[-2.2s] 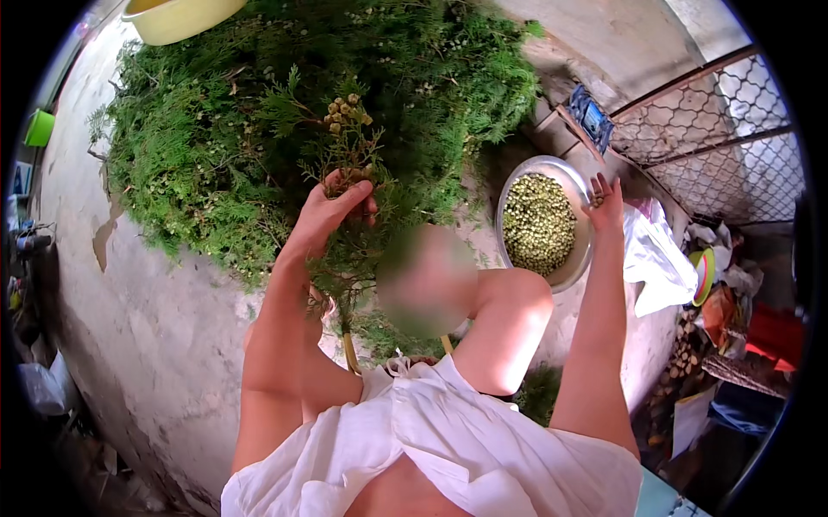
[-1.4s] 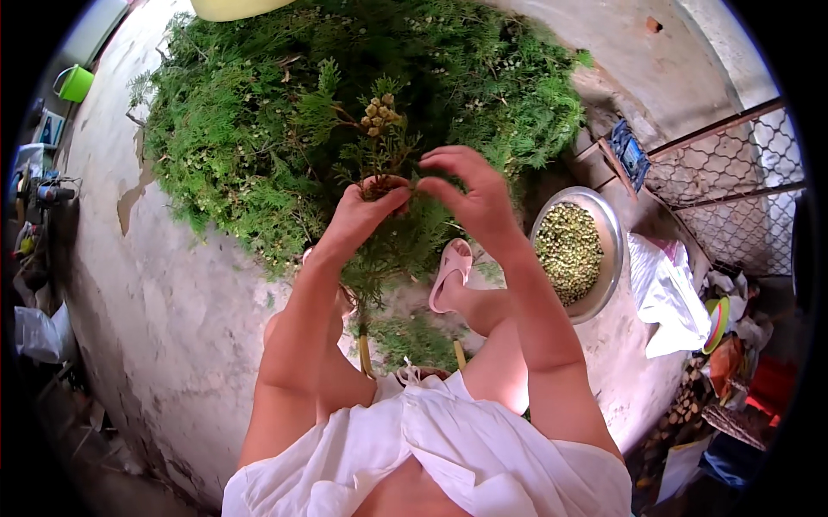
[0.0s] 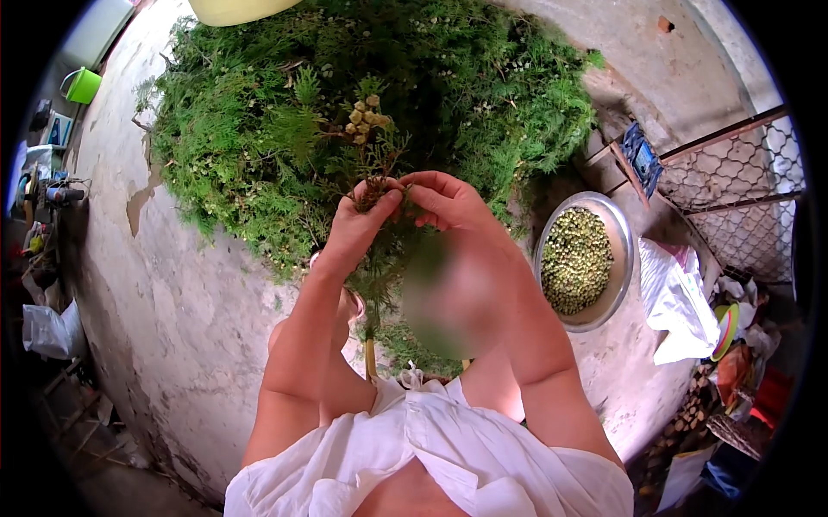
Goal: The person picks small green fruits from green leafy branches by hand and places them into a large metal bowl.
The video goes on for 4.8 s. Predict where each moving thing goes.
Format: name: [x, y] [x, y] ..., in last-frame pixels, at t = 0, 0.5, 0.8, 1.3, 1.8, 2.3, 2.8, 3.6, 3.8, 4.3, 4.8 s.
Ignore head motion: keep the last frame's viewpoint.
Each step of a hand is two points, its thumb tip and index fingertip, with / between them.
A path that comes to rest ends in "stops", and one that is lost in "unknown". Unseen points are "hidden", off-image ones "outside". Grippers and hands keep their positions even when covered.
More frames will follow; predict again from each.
green leafy cypress branch: [369, 190] [366, 186] [396, 188] [388, 193] [389, 198] [389, 206] [391, 213] [384, 205] [391, 208] [401, 213] [399, 229]
left hand: [396, 192]/[398, 188] [396, 194]/[398, 188] [393, 183]/[407, 178] [397, 201]/[404, 193] [398, 205]/[405, 207] [396, 199]/[404, 186] [399, 203]/[415, 190] [392, 202]/[399, 183] [397, 201]/[402, 178] [400, 212]/[408, 195] [403, 202]/[412, 188]
right hand: [419, 186]/[408, 179] [484, 149]/[475, 152] [482, 147]/[467, 142] [446, 157]/[429, 158] [421, 175]/[430, 158] [411, 188]/[419, 157] [416, 189]/[422, 172] [475, 143]/[455, 145] [436, 158]/[421, 163] [391, 190]/[412, 166] [415, 167]/[412, 164]

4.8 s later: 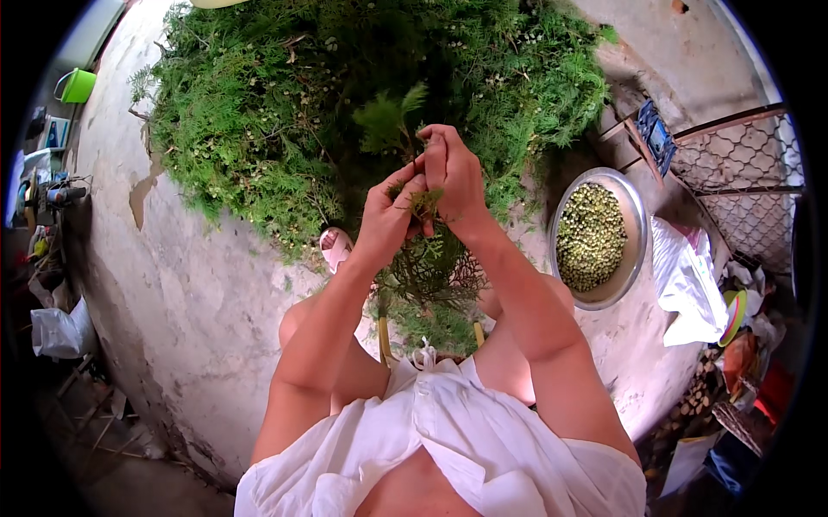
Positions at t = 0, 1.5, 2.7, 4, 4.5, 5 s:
green leafy cypress branch: [417, 204] [430, 295] [478, 352] [682, 262] hidden hidden
left hand: [420, 175]/[429, 161] [448, 278]/[456, 250] [478, 312]/[488, 281] [486, 412]/[481, 321] [397, 288]/[413, 249] [457, 200]/[452, 180]
right hand: [433, 138]/[429, 135] [625, 225]/[613, 215] [523, 340]/[528, 326] [660, 309]/[682, 290] [641, 388]/[644, 382] [659, 206]/[662, 196]

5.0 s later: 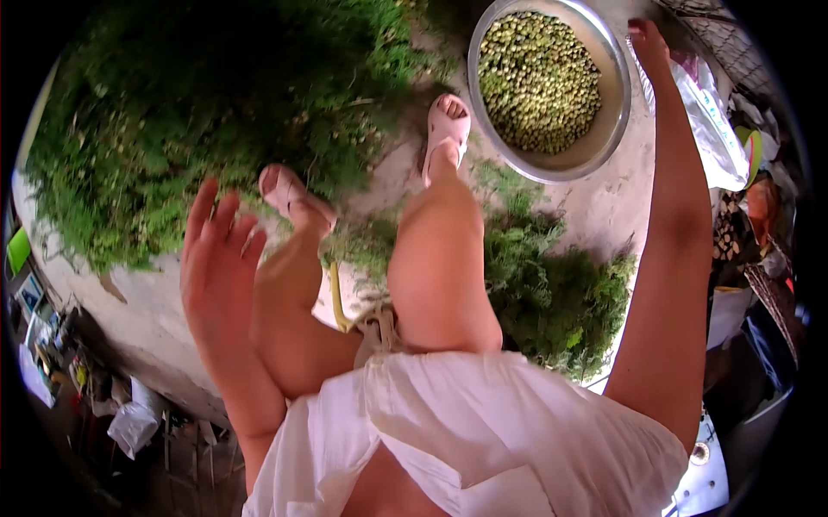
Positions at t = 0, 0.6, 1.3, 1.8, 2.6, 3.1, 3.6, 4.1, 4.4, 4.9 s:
green leafy cypress branch: hidden hidden hidden hidden hidden hidden hidden hidden [95, 118] [100, 96]
left hand: [202, 233]/[210, 182] [223, 129]/[235, 109] [207, 171]/[225, 134] [205, 185]/[216, 153] [218, 274]/[225, 223] [146, 326]/[135, 275] [199, 277]/[195, 264] [128, 167]/[121, 155] [96, 125]/[89, 130] [103, 106]/[113, 107]
right hand: [635, 32]/[635, 18] outside outside outside [518, 119]/[513, 94] [513, 137]/[522, 90] [205, 228]/[190, 143] [230, 223]/[215, 164] [236, 241]/[221, 192] [234, 255]/[215, 222]

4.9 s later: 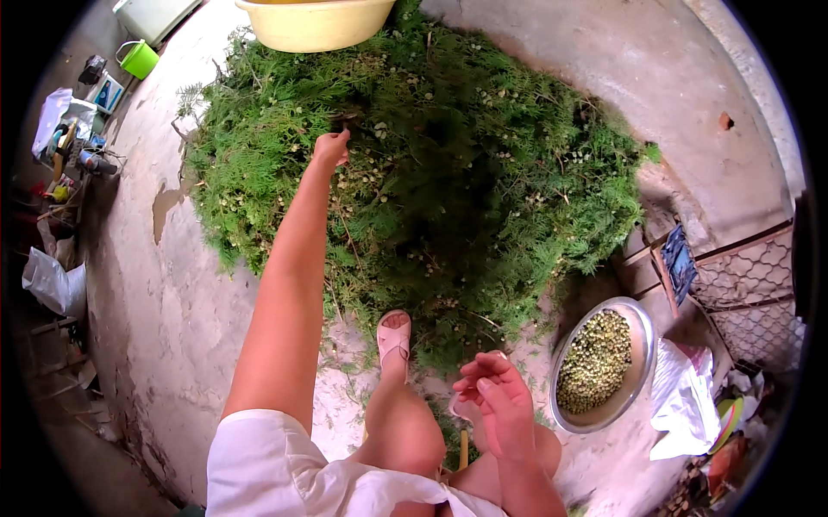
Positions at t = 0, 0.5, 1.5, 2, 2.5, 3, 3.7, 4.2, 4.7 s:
green leafy cypress branch: [352, 119] [360, 191] [485, 351] [477, 430] [458, 385] [478, 307] [476, 304] [482, 306] [501, 308]
left hand: [347, 130]/[347, 140] [365, 256]/[367, 259] [412, 453]/[385, 380] [449, 491]/[423, 446] [441, 382]/[443, 369] [470, 301]/[467, 287] [483, 298]/[478, 304] [493, 297]/[488, 300] [496, 307]/[497, 297]
right hand: [486, 380]/[481, 354] [477, 359]/[472, 334] [485, 407]/[488, 394] [484, 442]/[494, 431] [517, 431]/[535, 398] [526, 321]/[526, 295] [566, 286]/[562, 277] [540, 307]/[528, 296] [574, 289]/[571, 273]

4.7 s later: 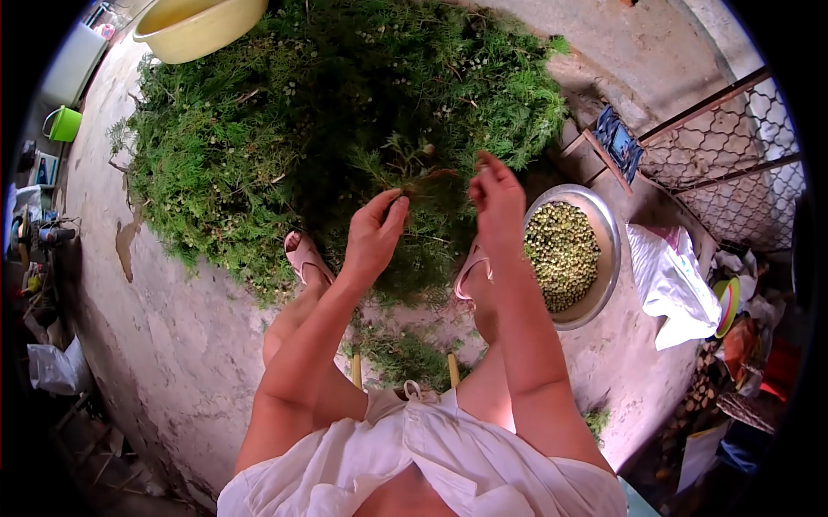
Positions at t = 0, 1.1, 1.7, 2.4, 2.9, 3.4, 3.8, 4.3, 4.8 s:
green leafy cypress branch: [411, 204] [399, 216] [407, 216] [405, 227] [399, 237] [392, 230] [399, 230] [383, 230] [408, 227]
left hand: [403, 202]/[406, 196] [404, 216]/[403, 206] [408, 221]/[404, 209] [407, 207]/[398, 193] [410, 211]/[408, 209] [404, 213]/[400, 211] [402, 210]/[401, 213] [339, 187]/[335, 231] [383, 239]/[358, 270]
right hand: [480, 169]/[473, 157] [475, 165]/[465, 162] [442, 177]/[437, 176] [449, 179]/[441, 167] [424, 201]/[413, 187] [417, 210]/[408, 196] [432, 206]/[419, 193] [579, 219]/[573, 208] [453, 189]/[449, 200]

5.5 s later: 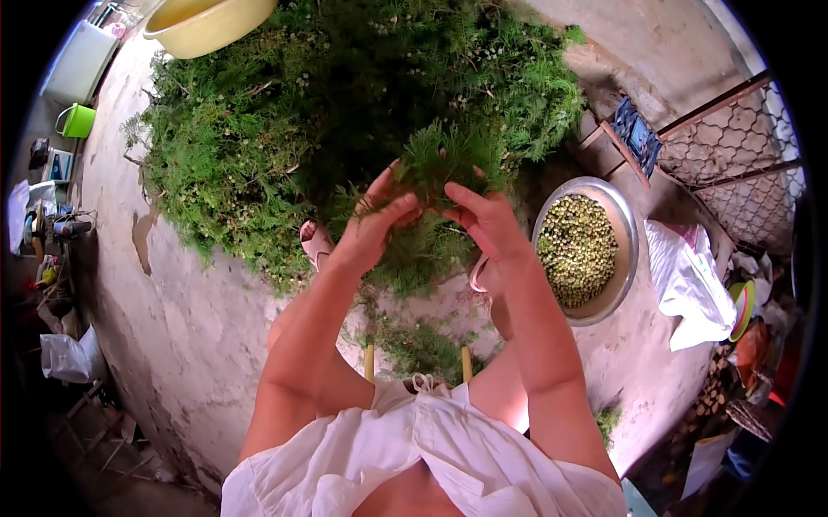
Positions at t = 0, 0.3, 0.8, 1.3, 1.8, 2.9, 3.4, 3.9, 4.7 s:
green leafy cypress branch: [417, 196] [407, 172] [523, 156] [666, 313] hidden hidden hidden hidden hidden
green leafy cypress branch: hidden hidden hidden [288, 171] [288, 171] [448, 185] [408, 188] [398, 201] [398, 215]
left hand: [408, 193]/[403, 163] [376, 168]/[382, 159] [326, 161]/[333, 143] [264, 179]/[267, 174] [299, 167]/[312, 166] [447, 237]/[452, 229] [376, 171]/[400, 171] [397, 178]/[402, 172] [415, 195]/[415, 184]
right hand: [457, 179]/[448, 161] [417, 216]/[438, 160] [527, 181]/[534, 155] [672, 347]/[675, 330] [602, 441]/[606, 432] [478, 226]/[465, 229] [421, 208]/[407, 199] [448, 189]/[458, 172] [432, 200]/[434, 181]

